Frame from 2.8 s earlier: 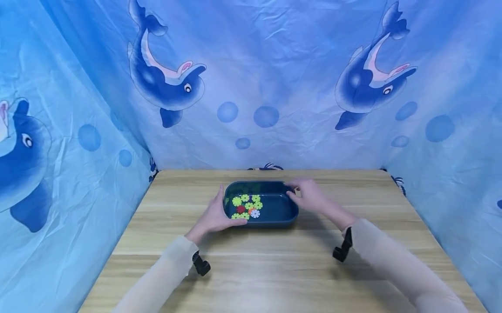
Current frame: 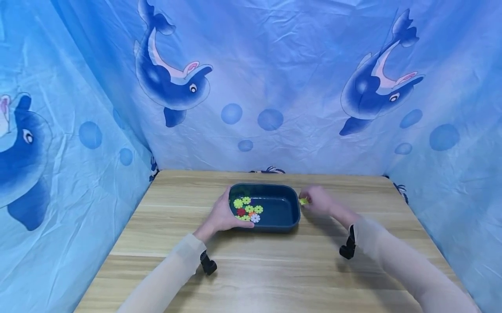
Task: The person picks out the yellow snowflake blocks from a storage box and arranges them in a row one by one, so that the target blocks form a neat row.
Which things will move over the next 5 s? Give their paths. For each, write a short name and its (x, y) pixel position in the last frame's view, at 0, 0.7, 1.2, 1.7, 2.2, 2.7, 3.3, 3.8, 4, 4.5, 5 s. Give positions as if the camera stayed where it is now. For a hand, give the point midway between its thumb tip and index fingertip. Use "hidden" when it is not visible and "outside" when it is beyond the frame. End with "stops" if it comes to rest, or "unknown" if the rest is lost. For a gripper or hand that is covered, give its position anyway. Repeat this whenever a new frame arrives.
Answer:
yellow snowflake block: (258, 210) (258, 210) (258, 210) (258, 210) (258, 210) (258, 210) (259, 210) (263, 207) (266, 201) (284, 192) (301, 193)
right hand: (298, 204) (296, 210) (293, 187) (275, 184) (260, 194) (252, 210) (252, 216) (255, 212) (258, 205) (276, 195) (294, 196)

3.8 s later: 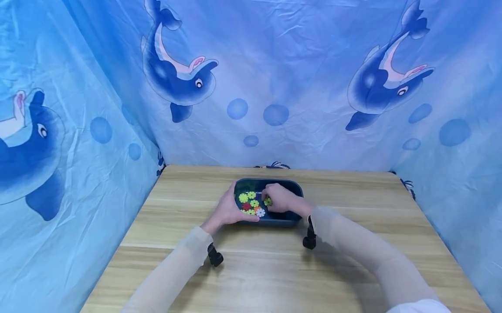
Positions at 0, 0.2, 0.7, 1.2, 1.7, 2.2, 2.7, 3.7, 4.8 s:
yellow snowflake block: (267, 202) (271, 196) (289, 187) (306, 188) (315, 192) (315, 198) (314, 203) stops
right hand: (260, 206) (263, 200) (280, 190) (298, 191) (309, 194) (311, 201) (309, 207) (308, 202) (252, 187)

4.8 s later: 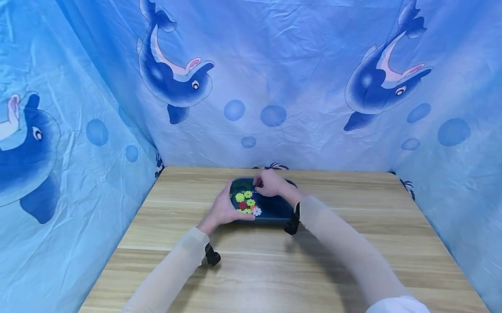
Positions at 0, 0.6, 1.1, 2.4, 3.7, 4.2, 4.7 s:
yellow snowflake block: (248, 194) (247, 196) (247, 194) (299, 176) (324, 196) (322, 204) (322, 205)
right hand: (250, 188) (241, 200) (243, 201) (292, 179) (320, 198) (318, 207) (317, 208)

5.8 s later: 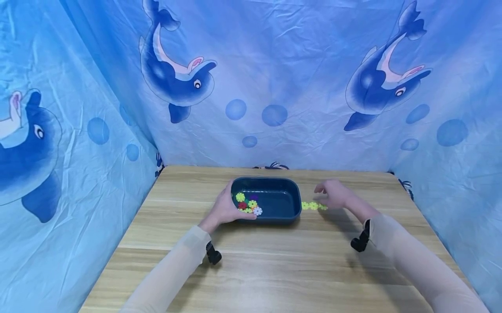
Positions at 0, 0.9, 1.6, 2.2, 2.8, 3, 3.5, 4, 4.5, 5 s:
yellow snowflake block: (253, 204) (253, 204) (253, 204) (253, 204) (251, 204) (251, 204) (253, 204) (251, 204) (264, 196) (287, 186)
right hand: (313, 197) (297, 186) (269, 188) (253, 197) (244, 204) (243, 207) (244, 209) (244, 207) (256, 200) (280, 188)

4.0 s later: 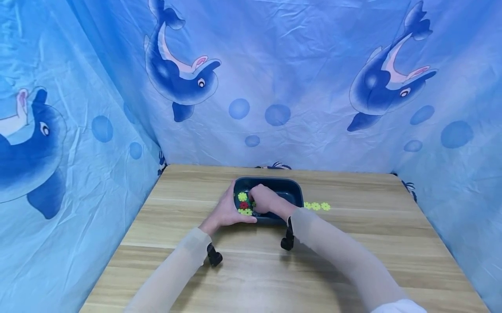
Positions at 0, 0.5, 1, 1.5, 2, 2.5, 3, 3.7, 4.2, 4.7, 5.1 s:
yellow snowflake block: (254, 204) (266, 197) (290, 186) (314, 184) (327, 190) (331, 193) (333, 198) (334, 205) stops
right hand: (247, 207) (259, 200) (283, 188) (307, 186) (321, 191) (325, 196) (325, 201) (330, 207) (329, 208) (329, 208) (327, 201)

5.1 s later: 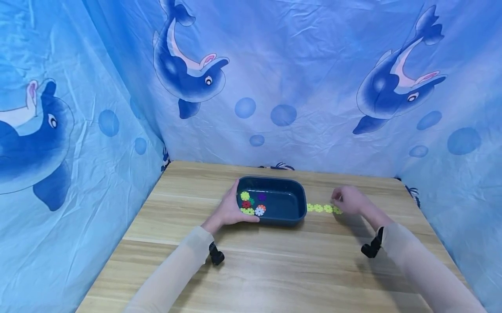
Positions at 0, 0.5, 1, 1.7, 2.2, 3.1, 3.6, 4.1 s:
yellow snowflake block: (250, 211) (250, 211) (250, 211) (250, 211) (250, 211) (251, 208) (256, 201) (277, 188)
right hand: (329, 203) (324, 194) (308, 187) (268, 189) (248, 204) (244, 212) (247, 204) (269, 191)

